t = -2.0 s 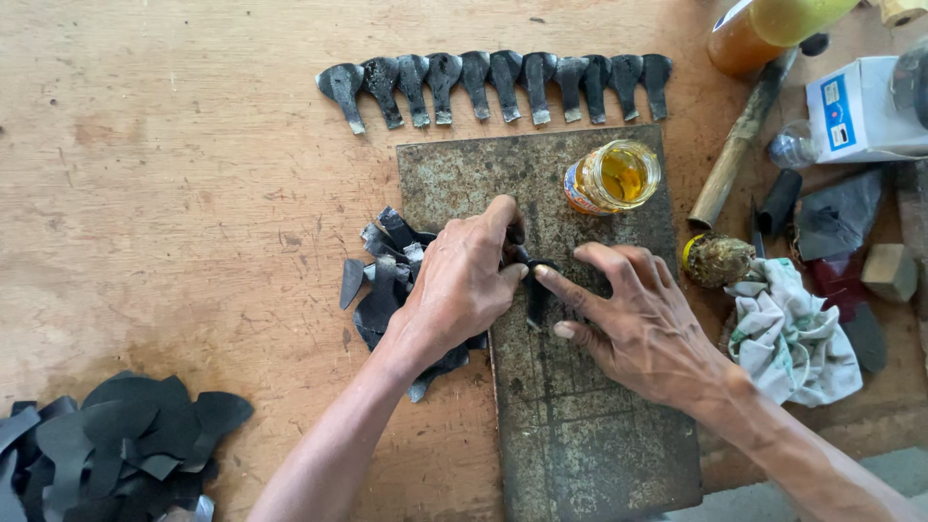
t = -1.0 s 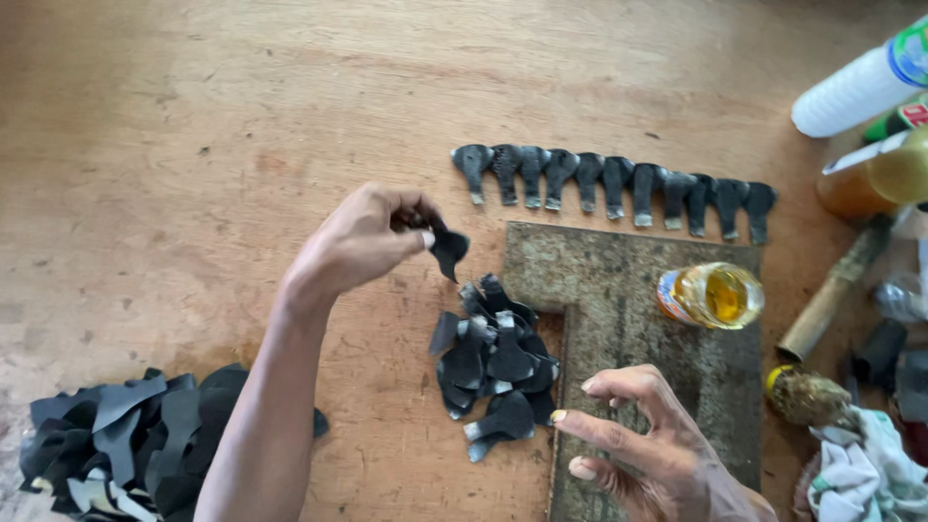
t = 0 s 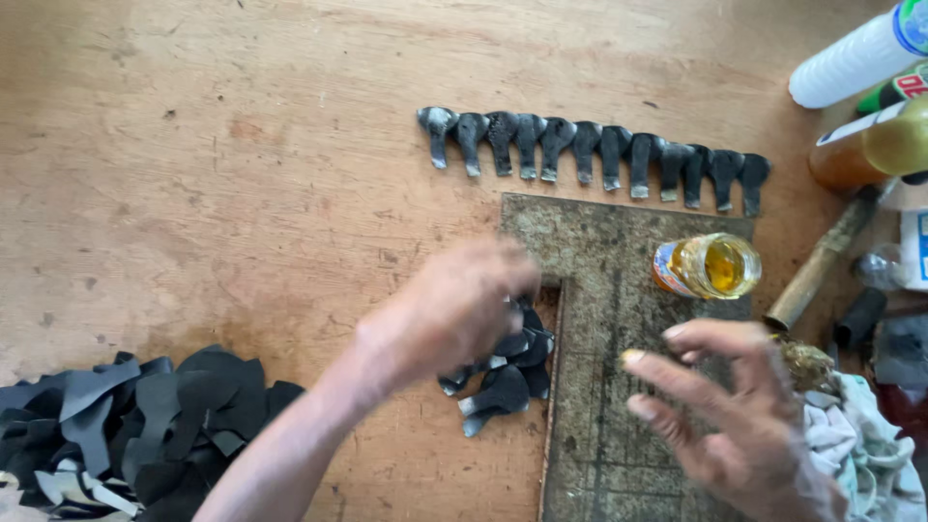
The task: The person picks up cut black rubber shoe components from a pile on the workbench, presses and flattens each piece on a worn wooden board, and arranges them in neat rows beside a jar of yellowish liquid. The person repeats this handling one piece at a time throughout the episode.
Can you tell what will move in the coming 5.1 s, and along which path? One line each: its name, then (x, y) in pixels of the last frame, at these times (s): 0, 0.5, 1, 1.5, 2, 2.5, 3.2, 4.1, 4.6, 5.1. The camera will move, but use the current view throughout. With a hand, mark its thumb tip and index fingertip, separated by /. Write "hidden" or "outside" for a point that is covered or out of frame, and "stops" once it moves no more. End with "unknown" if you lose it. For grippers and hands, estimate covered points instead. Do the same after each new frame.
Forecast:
black rubber shoe piece: hidden hidden (624, 332) (622, 355) stops
left hand: (521, 303)/(543, 273) (551, 354)/(574, 326) (620, 337)/(625, 308) (616, 335)/(631, 296) (616, 328)/(614, 302) (612, 331)/(611, 300) (607, 331)/(614, 298) (609, 330)/(613, 297) (608, 329)/(613, 298) (603, 335)/(615, 300)
right hand: (633, 414)/(633, 371) (705, 339)/(708, 271) (735, 346)/(756, 280) (758, 464)/(795, 402) (631, 414)/(627, 341) (628, 438)/(614, 387) (636, 407)/(618, 360) (628, 432)/(612, 380) (636, 437)/(609, 389) (694, 371)/(812, 316)

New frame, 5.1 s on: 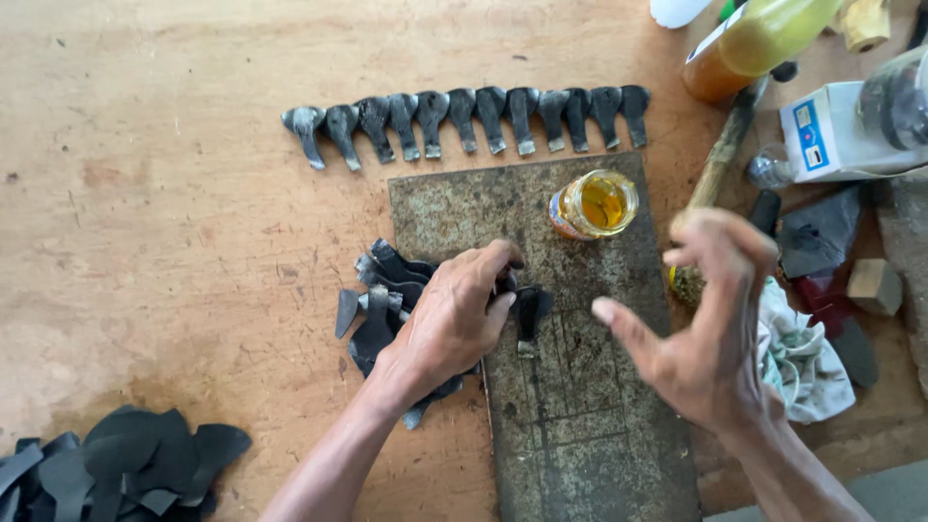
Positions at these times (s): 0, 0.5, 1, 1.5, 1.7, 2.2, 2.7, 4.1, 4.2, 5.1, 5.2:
black rubber shoe piece: (529, 313) (533, 308) (270, 146) (269, 131) (272, 134) (272, 134) (272, 134) (539, 374) (544, 365) stops
small glass jar of yellow glue: (593, 206) (594, 215) (523, 259) (508, 267) (535, 285) (609, 304) (616, 312) (612, 284) stops
left hand: (511, 298)/(514, 261) (510, 301)/(522, 262) (240, 123)/(227, 96) (237, 109)/(225, 88) (221, 108)/(205, 76) (412, 288)/(382, 236) (431, 319)/(401, 274) (533, 368)/(533, 351) (527, 359)/(533, 342) (526, 343)/(522, 307) (524, 345)/(521, 308)
right hand: (595, 312)/(674, 232) (571, 249)/(637, 152) (521, 296)/(545, 184) (505, 306)/(528, 195) (527, 324)/(558, 218) (586, 336)/(650, 250) (593, 341)/(664, 274) (615, 354)/(620, 303) (609, 323)/(622, 288) (586, 430)/(560, 367) (574, 418)/(549, 353)

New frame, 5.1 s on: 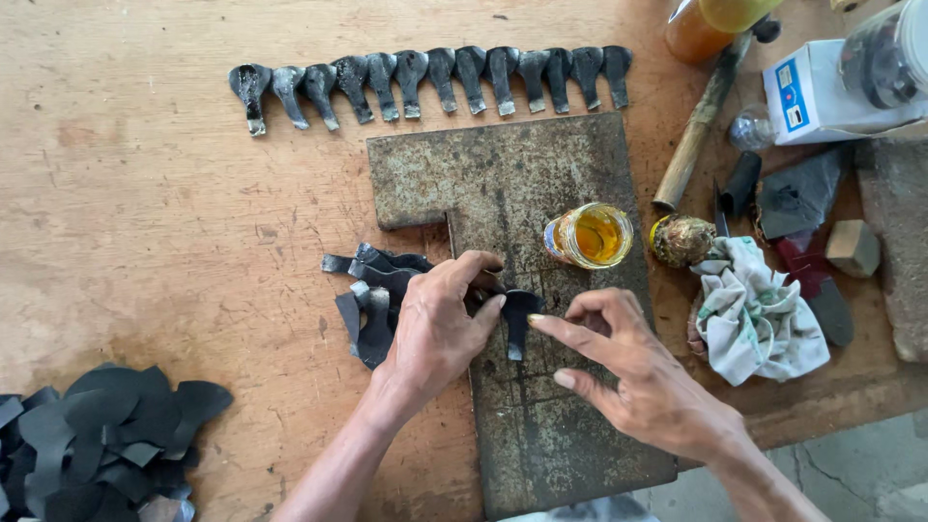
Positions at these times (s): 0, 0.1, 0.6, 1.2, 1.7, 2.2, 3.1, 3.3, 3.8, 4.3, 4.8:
black rubber shoe piece: (518, 316) (518, 318) (518, 314) (516, 317) (518, 315) (517, 316) (603, 143) stops
small bunch of black rubber pieces: (377, 297) (377, 297) (377, 297) (377, 297) (377, 297) (377, 297) (377, 297) (377, 297) (377, 297) (377, 297) (411, 329)
left hand: (502, 298)/(498, 262) (500, 300)/(497, 263) (501, 299)/(495, 264) (501, 299)/(492, 264) (499, 303)/(498, 264) (500, 303)/(498, 267) (579, 127)/(587, 97) (583, 126)/(587, 98) (527, 165)/(534, 126) (449, 384)/(416, 245) (453, 374)/(427, 286)
right hand: (561, 384)/(536, 322) (550, 372)/(525, 309) (554, 380)/(520, 343) (550, 355)/(520, 306) (552, 396)/(516, 350) (551, 371)/(520, 330) (636, 335)/(638, 292) (640, 331)/(642, 290) (614, 350)/(616, 310) (537, 359)/(556, 277) (524, 358)/(533, 281)

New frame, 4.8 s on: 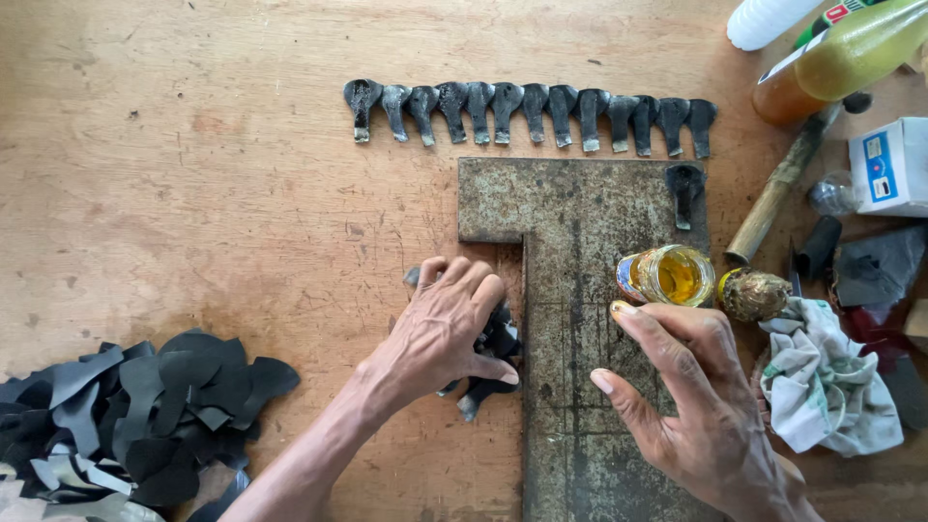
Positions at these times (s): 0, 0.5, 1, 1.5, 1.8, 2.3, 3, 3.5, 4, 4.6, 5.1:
small bunch of black rubber pieces: (478, 341) (477, 358) (544, 306) (568, 289) stops
left hand: (513, 390)/(499, 301) (503, 375)/(479, 359) (599, 312)/(555, 264) (467, 260)/(487, 247) (445, 273)/(471, 256) (478, 320)/(459, 305) (562, 285)/(545, 283) (568, 313)/(606, 300) (634, 337)/(641, 327) (610, 328)/(618, 317) (612, 324)/(615, 297)
right hand: (598, 384)/(622, 310) (619, 388)/(635, 326) (619, 399)/(625, 346) (634, 397)/(645, 341) (640, 392)/(654, 332) (640, 382)/(653, 322) (640, 318)/(746, 217) (666, 325)/(738, 219) (666, 331)/(678, 281) (704, 342)/(718, 278) (826, 431)/(872, 376)

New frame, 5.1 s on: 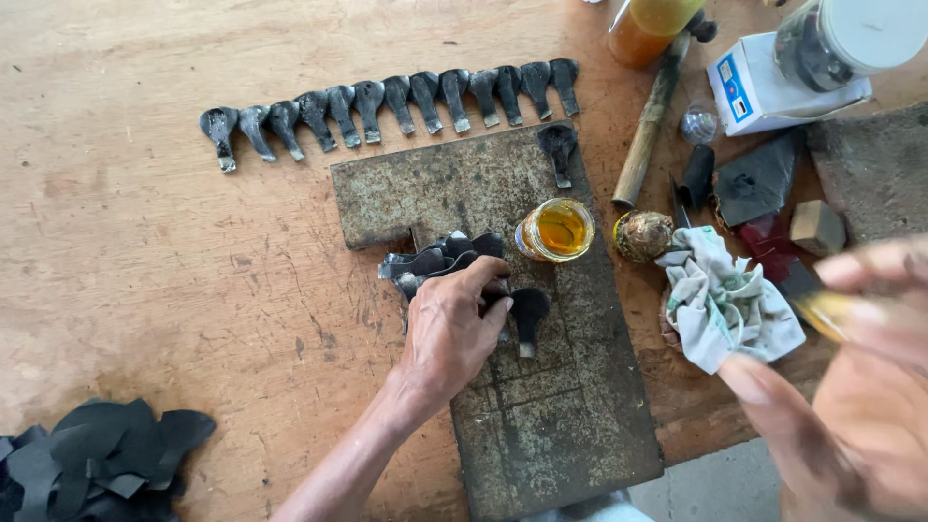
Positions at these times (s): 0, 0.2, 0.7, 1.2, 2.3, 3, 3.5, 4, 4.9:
black rubber shoe piece: (528, 315) (528, 313) (526, 314) (529, 309) (527, 311) (528, 310) (529, 311) (525, 314) (505, 291)
left hand: (506, 296)/(503, 269) (506, 298)/(500, 262) (504, 297)/(497, 264) (507, 297)/(500, 263) (506, 298)/(497, 267) (504, 296)/(496, 265) (507, 298)/(497, 266) (507, 298)/(500, 269) (468, 274)/(480, 266)
right hand: (664, 353)/(683, 292) (586, 369)/(571, 317) (554, 353)/(526, 309) (561, 374)/(527, 340) (560, 374)/(531, 326) (558, 392)/(522, 348) (580, 389)/(539, 349) (553, 348)/(528, 293) (600, 395)/(587, 346)

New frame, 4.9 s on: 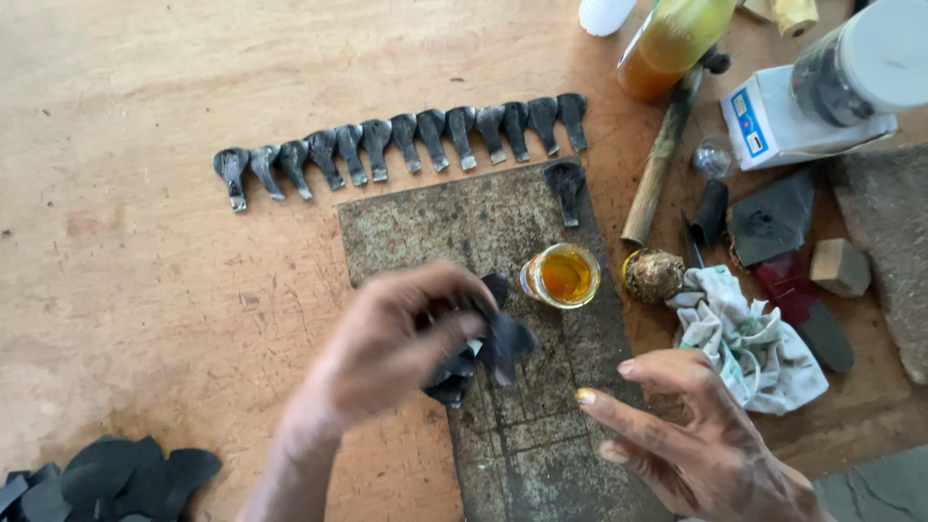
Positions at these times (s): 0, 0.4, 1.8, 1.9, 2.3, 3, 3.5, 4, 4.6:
black rubber shoe piece: (506, 344) (529, 183) stops
black rubber shoe piece: hidden hidden hidden hidden (530, 389) (526, 368) stops
left hand: (468, 326)/(481, 317) (501, 173)/(500, 155) (464, 308)/(481, 294) (465, 299)/(484, 286) (502, 370)/(519, 363) (503, 343)/(491, 319) stops
right hand: (605, 454)/(591, 404) (623, 418)/(613, 371) (595, 356)/(585, 280) (580, 343)/(568, 274) (572, 346)/(563, 288) (671, 417)/(720, 323) (555, 418)/(532, 351) (562, 436)/(524, 395) (579, 435)/(529, 402)

